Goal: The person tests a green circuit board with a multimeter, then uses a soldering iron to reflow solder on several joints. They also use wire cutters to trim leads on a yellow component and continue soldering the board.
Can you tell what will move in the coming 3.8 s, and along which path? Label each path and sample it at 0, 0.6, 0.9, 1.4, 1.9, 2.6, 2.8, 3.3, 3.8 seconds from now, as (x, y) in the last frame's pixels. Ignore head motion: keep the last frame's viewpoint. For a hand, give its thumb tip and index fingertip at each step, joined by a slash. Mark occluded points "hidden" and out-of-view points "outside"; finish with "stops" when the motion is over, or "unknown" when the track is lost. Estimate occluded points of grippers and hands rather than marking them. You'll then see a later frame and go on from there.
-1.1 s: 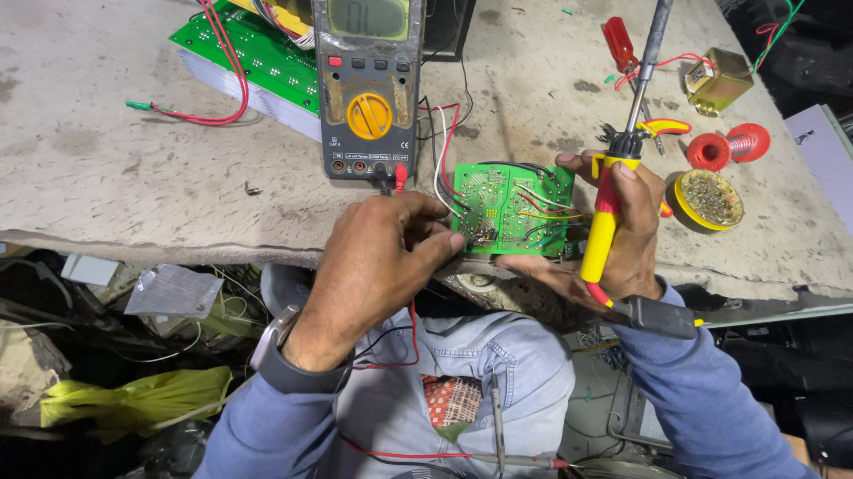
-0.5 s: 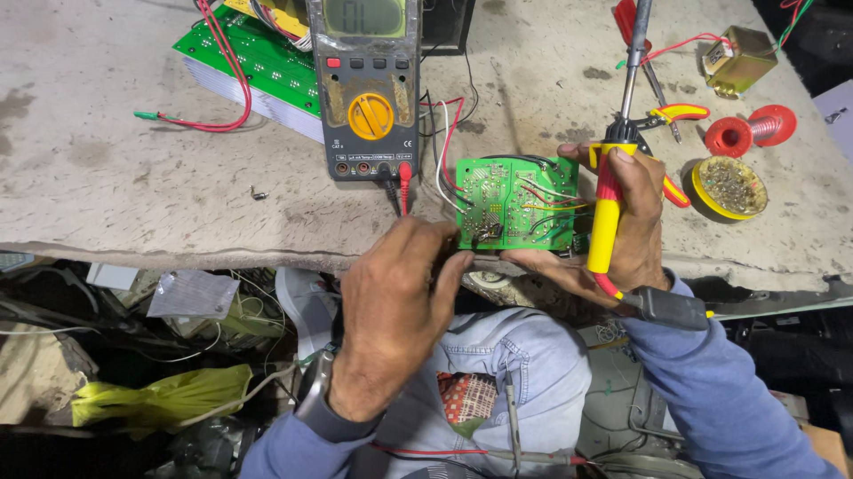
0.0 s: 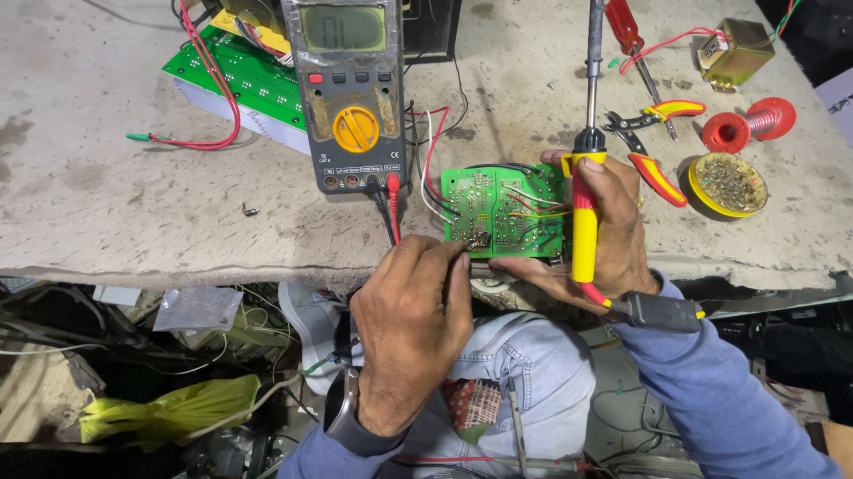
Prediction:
yellow and red soldering iron: (589, 146) (562, 152) (552, 161) (575, 153) (571, 156) (604, 140) (627, 150) (668, 332) (633, 343)
left hand: (462, 260)/(458, 243) (470, 247)/(455, 248) (476, 247)/(460, 241) (468, 240)/(439, 212) (464, 234)/(438, 221) (472, 246)/(463, 219) (477, 254)/(462, 223) (474, 258)/(440, 234) (473, 254)/(441, 228)
right hand: (497, 256)/(588, 163) (499, 260)/(565, 174) (493, 261)/(552, 181) (502, 260)/(573, 175) (501, 259)/(570, 176) (519, 255)/(612, 157) (547, 249)/(641, 177) (682, 354)/(693, 330) (655, 356)/(676, 340)

